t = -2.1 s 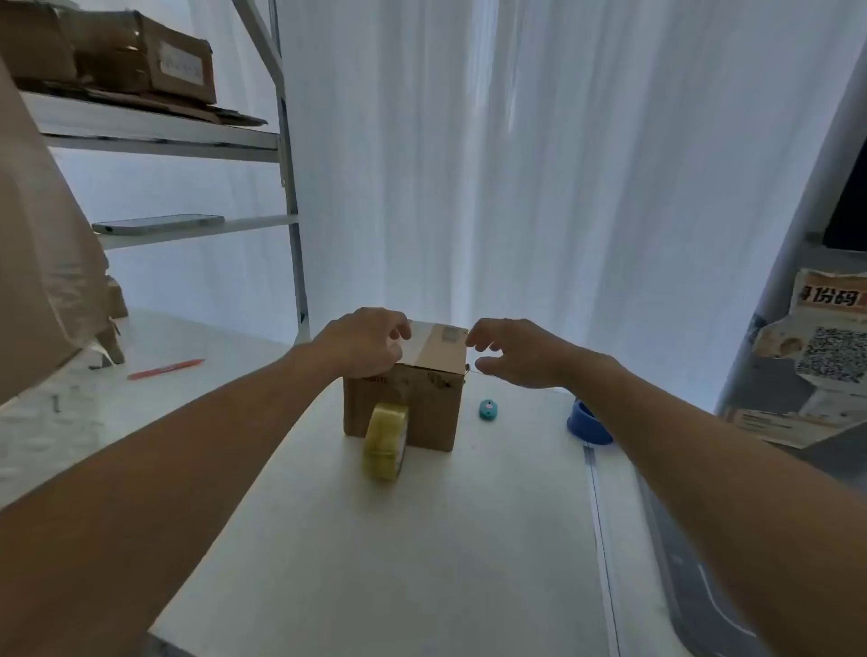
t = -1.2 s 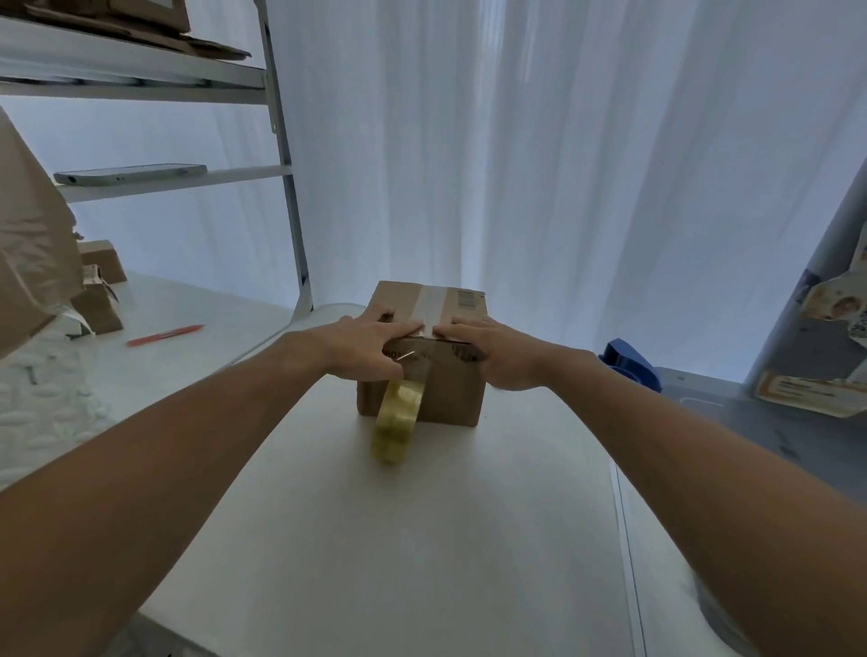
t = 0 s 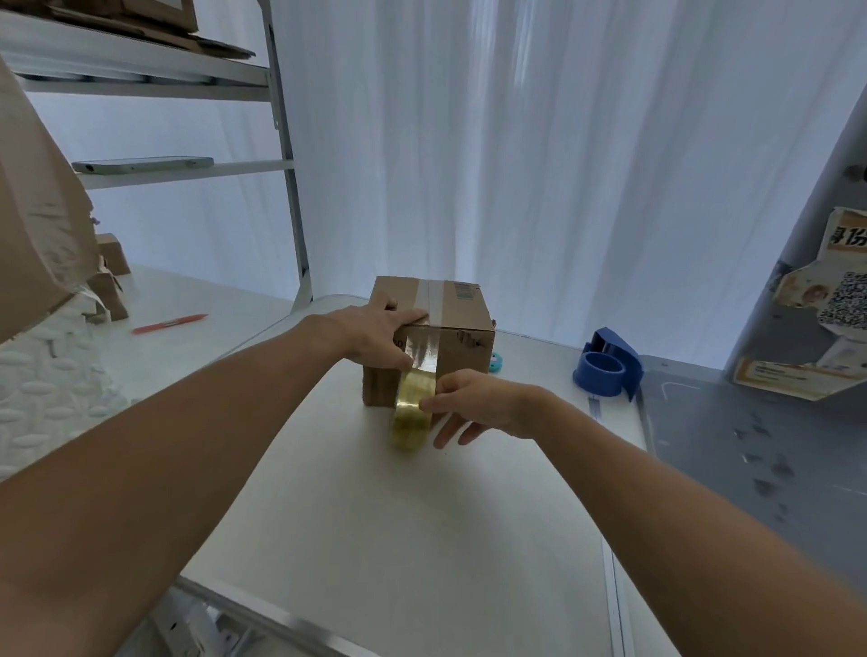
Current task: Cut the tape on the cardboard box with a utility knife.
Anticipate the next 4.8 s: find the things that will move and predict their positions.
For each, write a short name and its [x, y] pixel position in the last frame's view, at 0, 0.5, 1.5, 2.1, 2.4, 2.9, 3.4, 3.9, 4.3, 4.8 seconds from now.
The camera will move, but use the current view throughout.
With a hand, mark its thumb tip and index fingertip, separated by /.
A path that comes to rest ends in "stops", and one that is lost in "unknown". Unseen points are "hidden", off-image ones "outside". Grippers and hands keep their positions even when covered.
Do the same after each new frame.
taped brown cardboard box: [429, 343] [430, 341] [432, 326] [432, 326] [432, 326] [432, 326] [450, 330] [533, 364] [528, 366] [526, 366]
roll of clear yellowish tape: [413, 410] [418, 411] [416, 389] [416, 389] [416, 389] [416, 389] [429, 394] [513, 430] stops
small teal utility knife: [496, 363] [496, 363] [496, 363] [494, 384] [497, 383] [515, 326] [522, 302] [618, 336] [611, 349] [596, 359]
left hand: [411, 361]/[423, 307] [424, 329]/[424, 310] [479, 326]/[478, 298] [478, 316]/[477, 294] [436, 284]/[444, 265] [395, 310]/[378, 277] [438, 369]/[425, 309] [516, 402]/[510, 334] [492, 375]/[494, 319] [532, 427]/[517, 381]
right hand: [420, 403]/[424, 416] [423, 406]/[427, 417] [504, 388]/[496, 363] [490, 371]/[497, 371] [499, 389]/[495, 381] [510, 329]/[514, 334] [517, 306]/[510, 307] [609, 341]/[601, 342] [605, 349]/[598, 347] [588, 359]/[587, 365]

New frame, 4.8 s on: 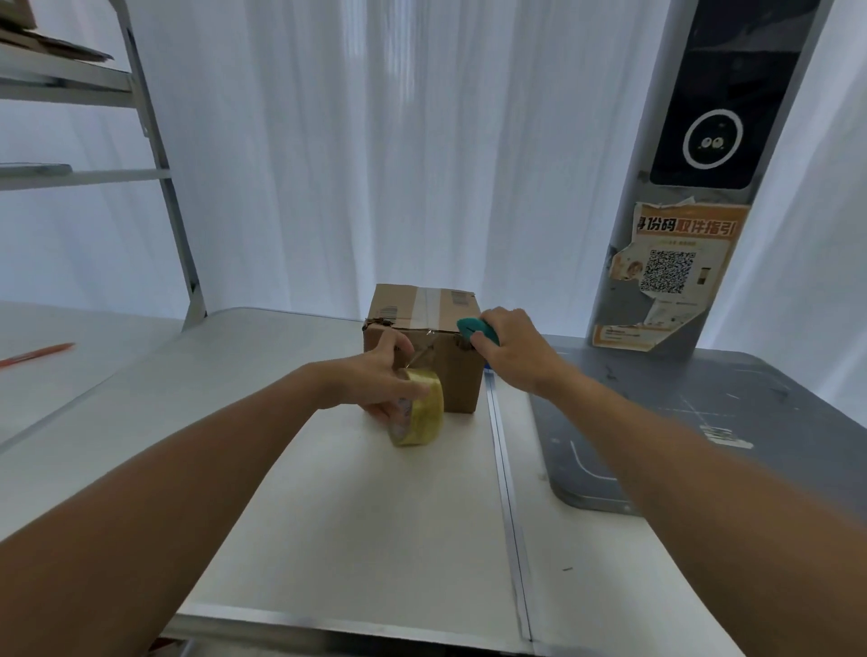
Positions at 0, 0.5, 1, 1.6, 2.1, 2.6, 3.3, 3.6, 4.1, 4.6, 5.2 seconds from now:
small teal utility knife: [475, 329] [463, 326] [463, 330] [465, 338] [463, 334] [449, 350] [446, 351] [442, 355] [426, 357] stops
left hand: [431, 394]/[416, 359] [429, 389]/[425, 339] [422, 380]/[418, 322] [424, 386]/[419, 321] [424, 386]/[418, 322] [422, 379]/[411, 316] [423, 393]/[410, 321] stops
right hand: [471, 331]/[471, 337] [462, 326]/[461, 324] [463, 331]/[461, 330] [464, 339]/[461, 332] [458, 338]/[455, 330] [450, 354]/[439, 347] [438, 357]/[444, 353] [431, 360]/[441, 356] [414, 362]/[423, 356] [413, 361]/[419, 353] [413, 360]/[417, 352]

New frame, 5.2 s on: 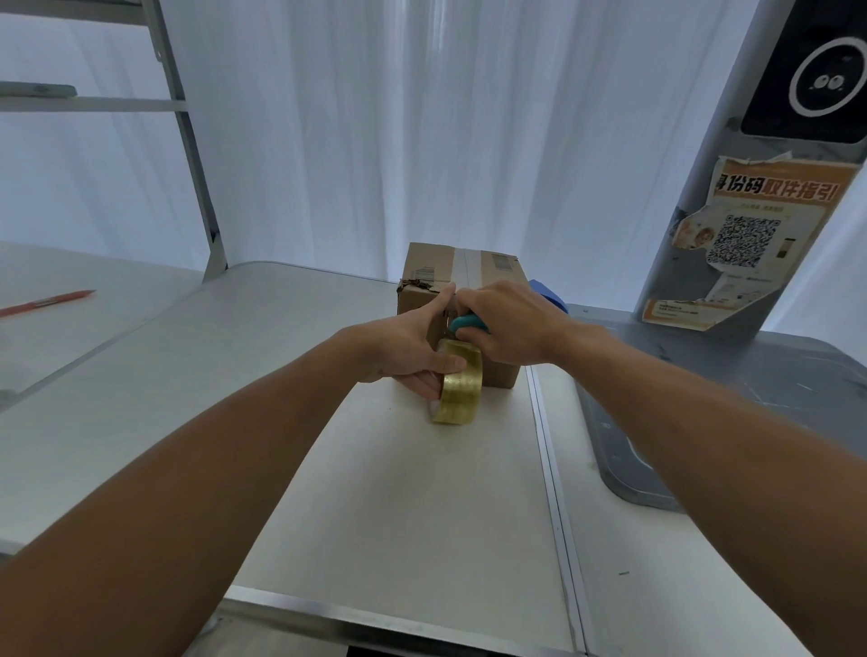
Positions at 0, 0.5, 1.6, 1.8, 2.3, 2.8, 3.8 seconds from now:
small teal utility knife: [467, 324] [466, 322] [465, 311] [470, 314] [469, 322] [471, 325] [519, 303]
right hand: [454, 328]/[458, 319] [453, 326]/[450, 314] [454, 315]/[462, 310] [459, 319]/[470, 312] [455, 328]/[461, 316] [459, 330]/[464, 316] [523, 297]/[523, 302]

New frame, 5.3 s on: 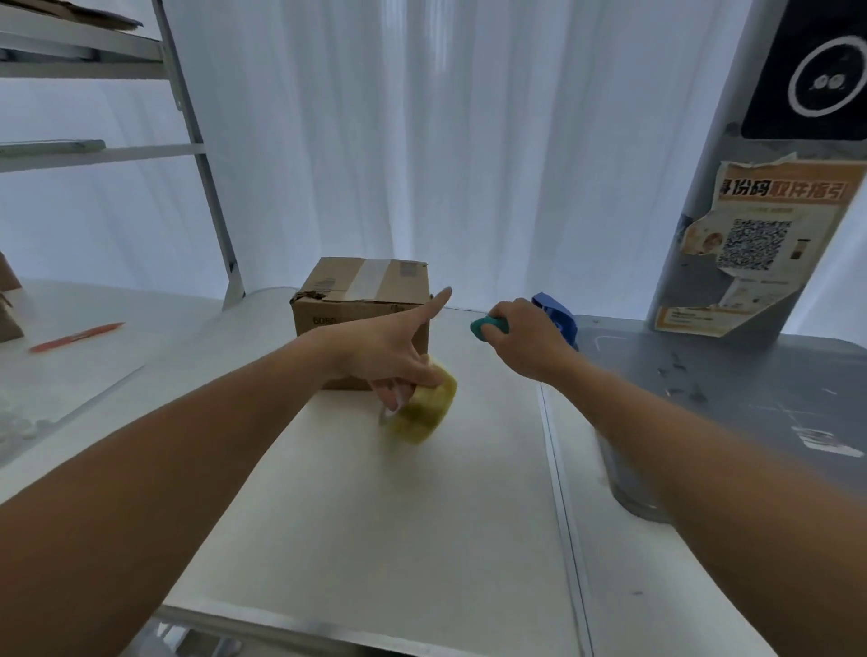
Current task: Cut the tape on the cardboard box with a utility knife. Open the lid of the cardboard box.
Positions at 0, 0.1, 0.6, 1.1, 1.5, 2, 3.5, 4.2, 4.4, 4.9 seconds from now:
taped brown cardboard box: [363, 318] [363, 318] [363, 318] [363, 318] [363, 318] [372, 325] [381, 335] stops
roll of clear yellowish tape: [421, 402] [443, 405] [475, 405] stops
small teal utility knife: [488, 328] [511, 351] [546, 397] [538, 424] [531, 427] stops
left hand: [445, 382]/[445, 288] [471, 393]/[477, 299] [509, 405]/[509, 362] [510, 388]/[498, 386] [402, 245]/[400, 260] [332, 289]/[344, 293] [382, 310]/[354, 301] [379, 325]/[356, 302] [375, 334]/[356, 302] [341, 364]/[355, 302]
right hand: [484, 323]/[488, 329] [506, 349]/[514, 360] [531, 387]/[537, 382] [527, 414]/[534, 408] [500, 302]/[502, 304] [388, 302]/[391, 314] [383, 310]/[393, 282] [382, 335]/[392, 281] [383, 341]/[392, 282] [366, 348]/[393, 294]

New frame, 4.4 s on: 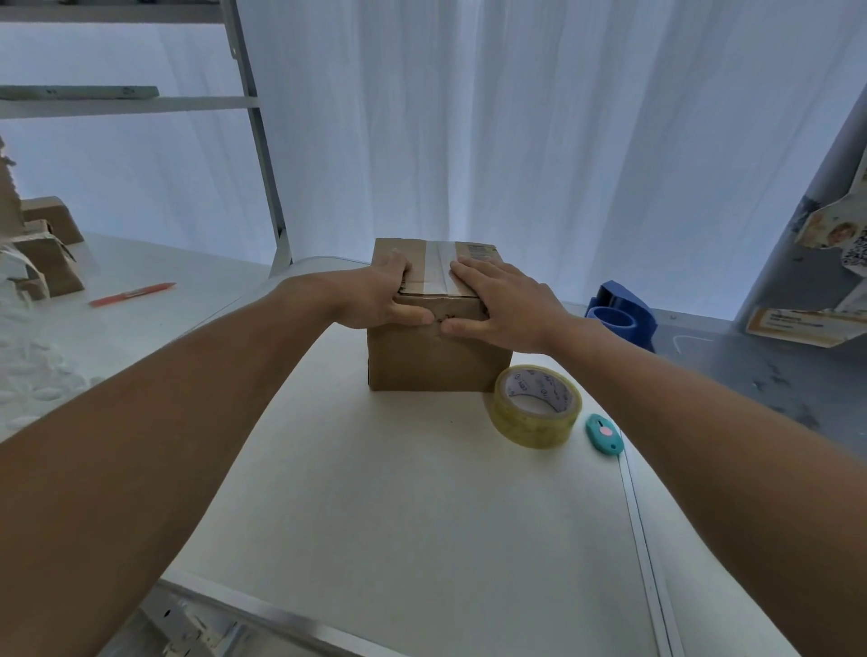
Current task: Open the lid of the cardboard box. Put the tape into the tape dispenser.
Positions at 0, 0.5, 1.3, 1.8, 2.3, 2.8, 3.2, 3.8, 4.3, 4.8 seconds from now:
taped brown cardboard box: [438, 318] [438, 318] [438, 318] [438, 318] [438, 318] [427, 300] [385, 270] [368, 262] stops
left hand: [432, 316]/[411, 278] [391, 346]/[410, 279] [392, 346]/[409, 280] [391, 345]/[407, 277] [392, 345]/[407, 270] [381, 323]/[388, 257] [331, 270]/[325, 263] [314, 291]/[321, 292] [466, 294]/[480, 301] [563, 401]/[551, 390]
right hand: [441, 325]/[453, 259] [422, 332]/[453, 272] [418, 327]/[455, 278] [435, 316]/[418, 266] [429, 310]/[433, 251] [457, 303]/[492, 257] [424, 277]/[434, 257] [424, 287]/[429, 273] [553, 320]/[533, 309] [602, 381]/[586, 374]

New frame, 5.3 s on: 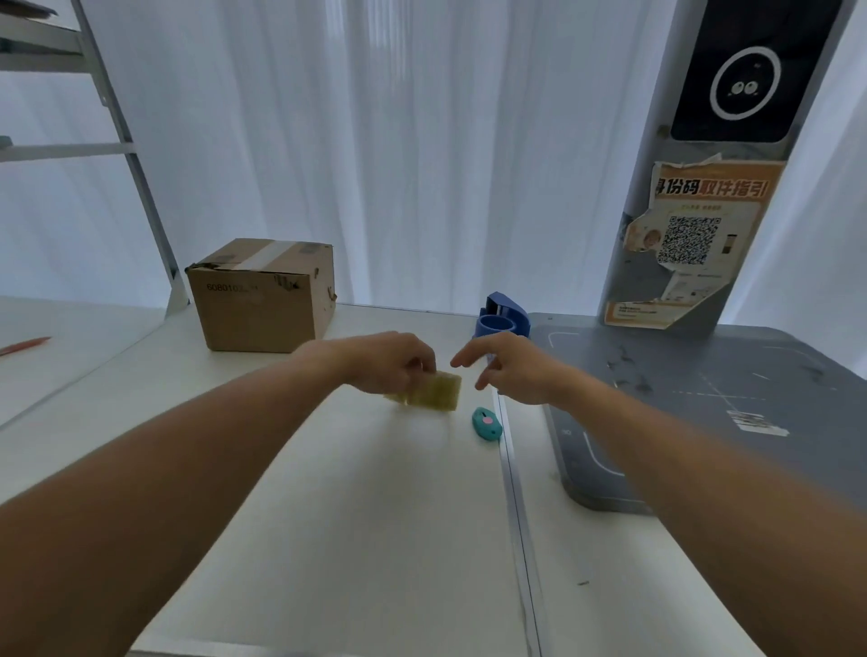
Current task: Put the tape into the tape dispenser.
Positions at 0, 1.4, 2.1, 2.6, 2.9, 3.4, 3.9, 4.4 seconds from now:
left hand: [417, 378]/[431, 383] [437, 383]/[441, 349] [435, 364]/[437, 353] [434, 357]/[438, 351] [431, 351]/[437, 346] [429, 344]/[432, 341] [433, 328]/[433, 326] [432, 331]/[432, 332]
right hand: [493, 381]/[454, 366] [439, 375]/[440, 377] [438, 373]/[440, 377] [438, 374]/[442, 378] [437, 376]/[441, 380] [436, 383]/[442, 385] [453, 369]/[457, 368] [447, 347]/[445, 350]

